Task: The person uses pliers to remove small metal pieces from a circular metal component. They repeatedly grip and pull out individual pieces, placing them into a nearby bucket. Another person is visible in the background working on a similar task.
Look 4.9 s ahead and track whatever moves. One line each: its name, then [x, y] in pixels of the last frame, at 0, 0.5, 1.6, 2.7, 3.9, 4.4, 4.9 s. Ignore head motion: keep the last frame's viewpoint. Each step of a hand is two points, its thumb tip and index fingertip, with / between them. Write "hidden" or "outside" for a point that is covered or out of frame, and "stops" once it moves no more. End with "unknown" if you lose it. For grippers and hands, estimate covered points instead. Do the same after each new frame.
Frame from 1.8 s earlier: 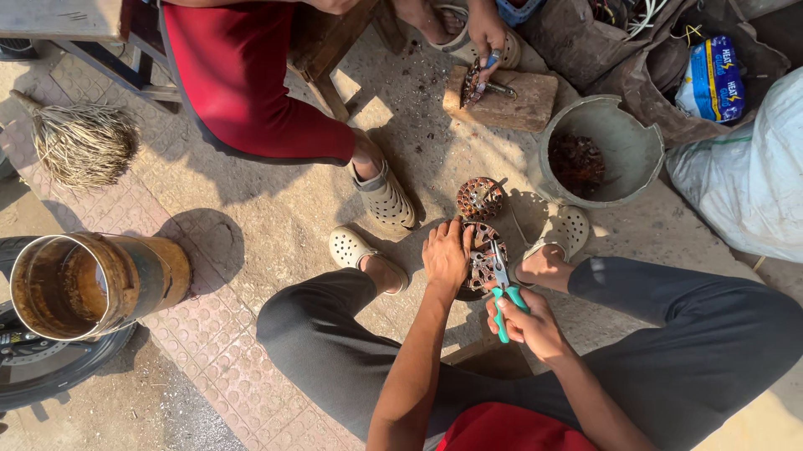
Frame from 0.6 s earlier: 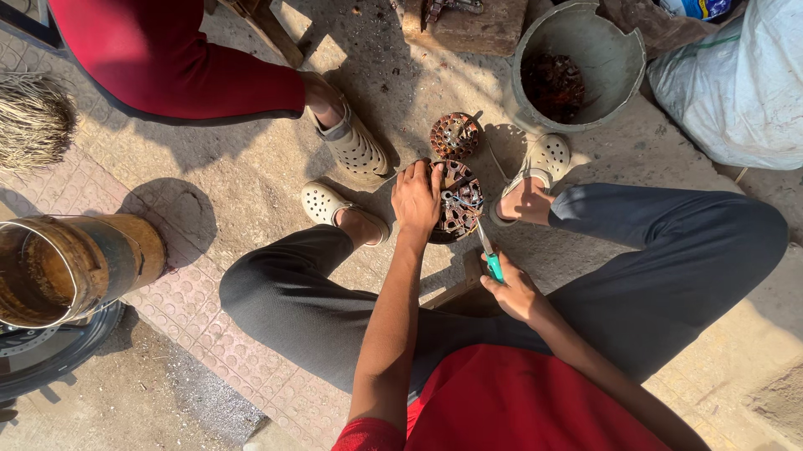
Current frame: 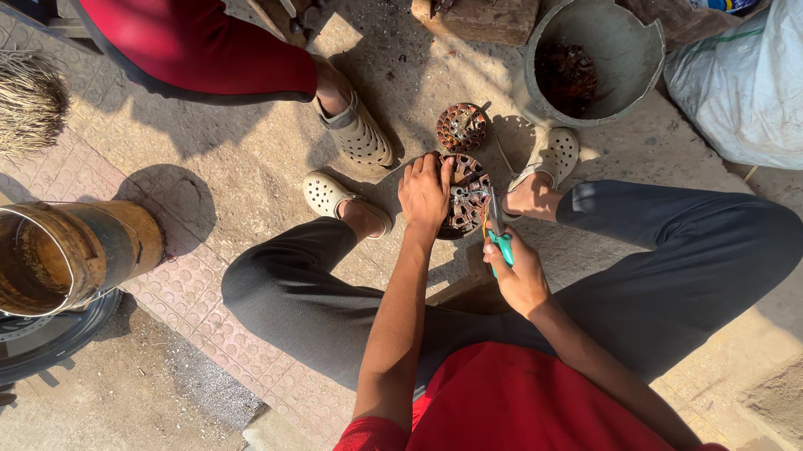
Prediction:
teal-handled pliers: [498, 236] [491, 226] [516, 252] [485, 228] [491, 236] [488, 228] [503, 261]
right hand: [487, 246]/[486, 227] [483, 239]/[475, 223] [511, 272]/[508, 245] [482, 228]/[464, 230] [497, 244]/[485, 247] [494, 237]/[478, 242] [512, 271]/[511, 270]

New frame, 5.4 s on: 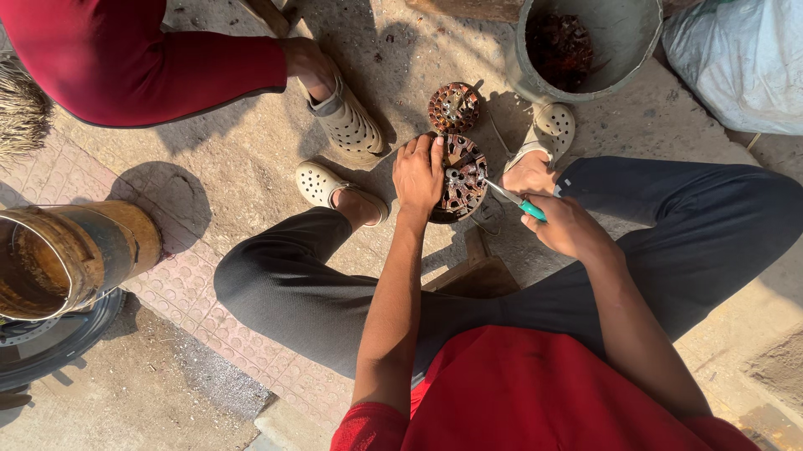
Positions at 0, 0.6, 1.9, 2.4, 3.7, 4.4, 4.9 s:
teal-handled pliers: [522, 204] [516, 190] [509, 182] [507, 193] [583, 121] [533, 137] [508, 190]
right hand: [523, 217]/[525, 202] [509, 197]/[509, 181] [517, 182]/[525, 167] [505, 215]/[502, 209] [559, 150]/[550, 128] [532, 156]/[519, 143] [541, 206]/[518, 195]

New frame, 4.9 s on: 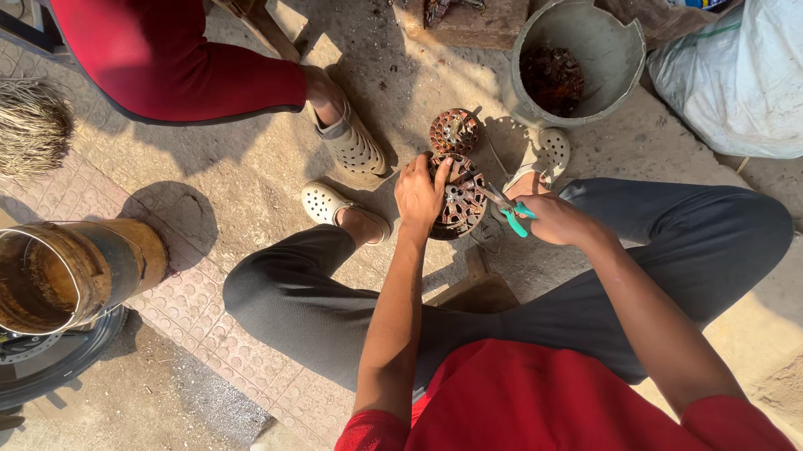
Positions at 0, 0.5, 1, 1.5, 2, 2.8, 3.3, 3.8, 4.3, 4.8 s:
teal-handled pliers: [508, 208] [513, 210] [479, 205] [505, 208] [505, 205] [497, 201] stops
right hand: [540, 223]/[518, 212] [540, 225]/[520, 205] [504, 215]/[497, 202] [511, 214]/[513, 206] [508, 212]/[509, 204] [507, 213]/[505, 198] [507, 219]/[506, 199] [505, 219]/[505, 199] [506, 219]/[504, 205] [500, 215]/[500, 200]

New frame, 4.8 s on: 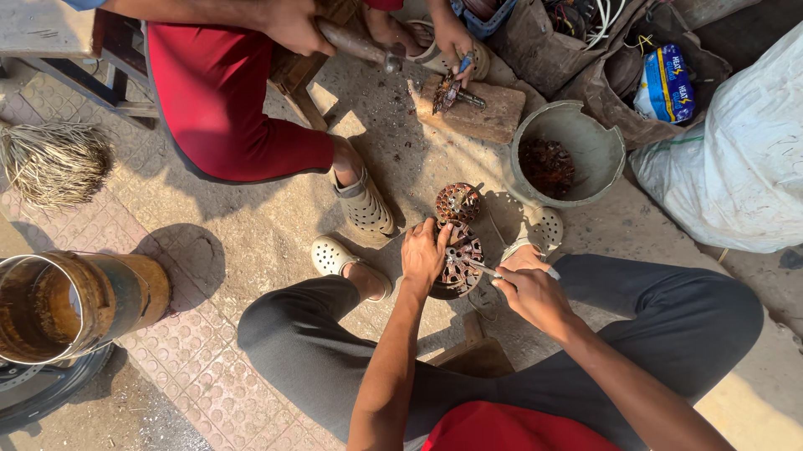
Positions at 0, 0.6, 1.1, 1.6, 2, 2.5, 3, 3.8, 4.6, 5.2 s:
small copper winding piece: hidden hidden hidden hidden hidden hidden hidden hidden [459, 265] [478, 241]
right hand: [499, 284]/[499, 270] [503, 295]/[503, 258] [505, 291]/[512, 279] [520, 298]/[518, 284] [511, 293]/[512, 273] [500, 289]/[499, 287] [509, 284]/[504, 261] [494, 289]/[504, 272] [508, 273]/[508, 266] [505, 295]/[493, 279]

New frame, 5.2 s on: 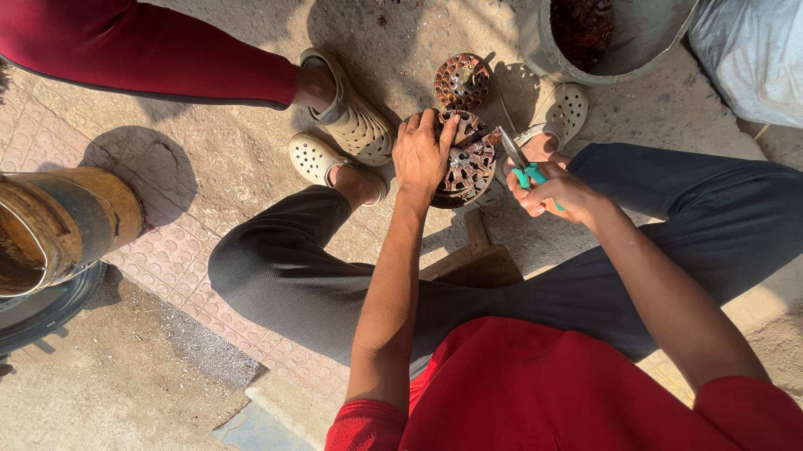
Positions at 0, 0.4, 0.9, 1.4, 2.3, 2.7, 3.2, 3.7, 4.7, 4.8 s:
teal-handled pliers: [524, 168] [581, 114] [548, 149] [522, 169] [522, 159] [519, 159] [516, 164] [527, 160] [502, 160] [504, 161]
small copper winding piece: [493, 137] [593, 60] hidden hidden hidden hidden hidden hidden hidden hidden
left hand: [457, 118]/[434, 125] [455, 118]/[433, 120] [452, 124]/[430, 126] [456, 125]/[433, 124] [465, 125]/[442, 121] [471, 121]/[448, 116] [471, 119]/[448, 112] [475, 118]/[453, 110] [454, 105]/[414, 89] [450, 99]/[409, 91]
right hand: [521, 202]/[508, 182] [559, 153]/[550, 129] [543, 182]/[523, 158] [547, 187]/[529, 171] [512, 172]/[552, 168] [517, 170]/[542, 164] [519, 172]/[524, 160] [518, 167]/[521, 154] [498, 177]/[517, 176] [498, 179]/[515, 181]

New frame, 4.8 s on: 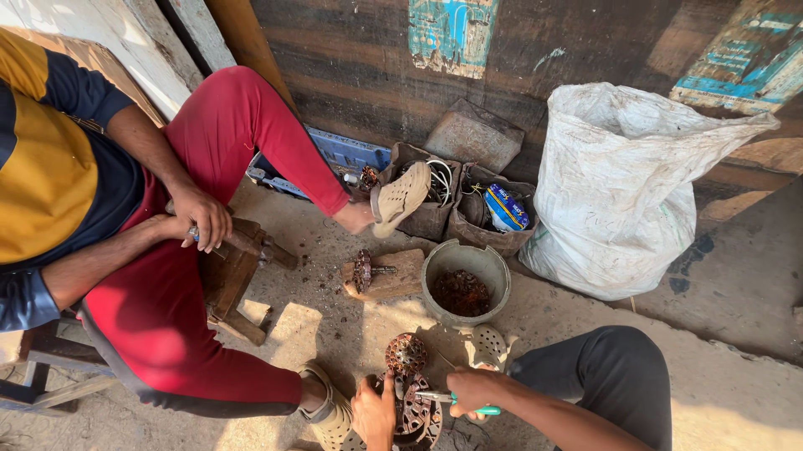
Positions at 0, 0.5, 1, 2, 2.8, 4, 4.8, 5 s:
teal-handled pliers: [452, 398] [449, 396] [451, 405] [440, 401] [442, 400] [452, 423] [481, 372] [473, 386]
left hand: [391, 368]/[364, 375] [381, 364]/[372, 375] [381, 368]/[372, 377] [380, 369]/[374, 383] [381, 377]/[376, 389] stops
right hand: [454, 416]/[470, 412] [448, 434]/[459, 447] [454, 426]/[439, 438] [432, 412]/[442, 437] [471, 414]/[437, 373] outside [485, 394]/[470, 379] [494, 407]/[469, 395]

